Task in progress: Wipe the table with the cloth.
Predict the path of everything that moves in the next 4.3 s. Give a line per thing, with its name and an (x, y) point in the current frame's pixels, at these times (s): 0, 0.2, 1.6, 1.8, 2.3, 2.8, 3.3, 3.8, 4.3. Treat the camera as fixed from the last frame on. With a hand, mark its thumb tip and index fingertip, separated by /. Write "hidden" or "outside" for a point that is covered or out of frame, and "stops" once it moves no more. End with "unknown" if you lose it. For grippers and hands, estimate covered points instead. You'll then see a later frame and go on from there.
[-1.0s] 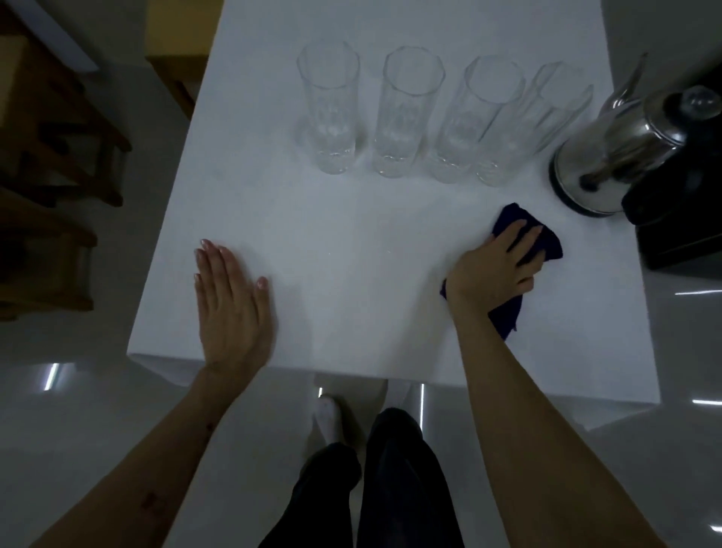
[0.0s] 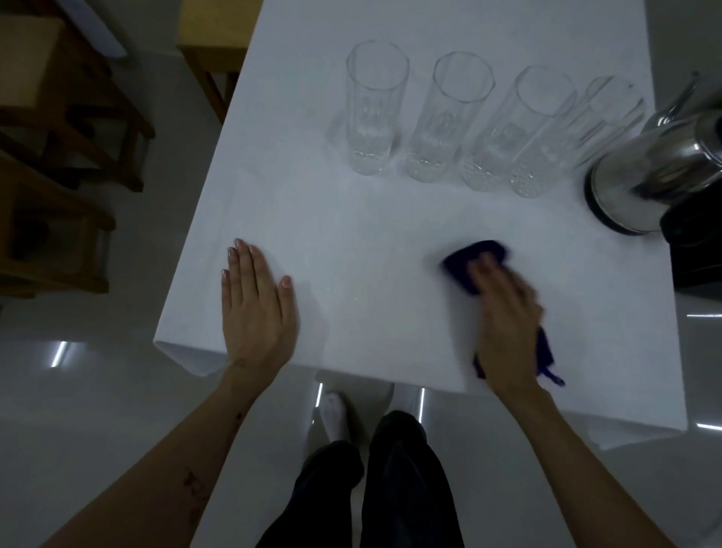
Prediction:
dark purple cloth: (501, 312) (556, 303) (420, 255) (363, 235) (335, 274) (347, 261) (533, 281) (400, 249) (327, 208)
left hand: (282, 279)/(248, 249) (280, 279)/(248, 249) (242, 283)/(211, 255) stops
right hand: (500, 305)/(481, 263) (552, 276)/(565, 255) (404, 244)/(403, 211) (349, 241)/(333, 197) (316, 283)/(288, 267) (339, 277)/(305, 257) (541, 268)/(551, 240) (386, 246)/(394, 201) (317, 216)/(288, 181)

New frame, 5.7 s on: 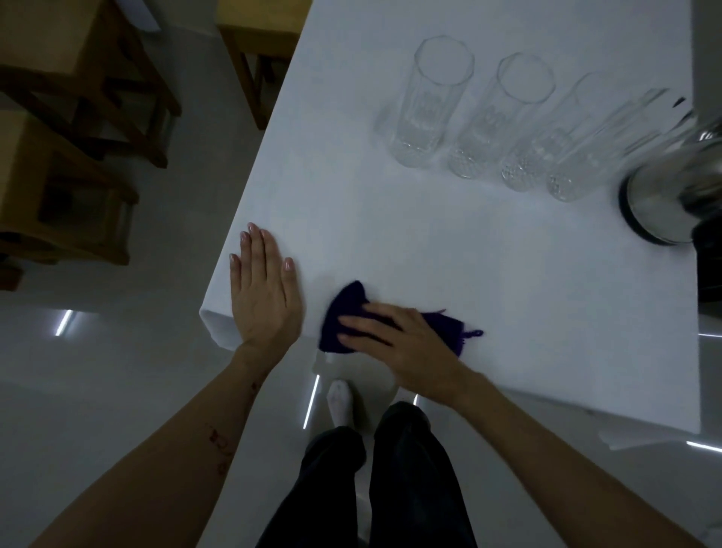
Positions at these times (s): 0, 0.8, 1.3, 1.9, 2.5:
dark purple cloth: (389, 328) (462, 340) (530, 279) (631, 322) (623, 311)
left hand: (282, 261)/(260, 232) (286, 262)/(262, 232) (304, 263)/(272, 234) (604, 262)/(587, 227) (622, 247)/(613, 236)
right hand: (387, 341)/(348, 329) (459, 355)/(423, 328) (519, 275)/(510, 241) (622, 298)/(622, 281) (646, 334)/(656, 318)

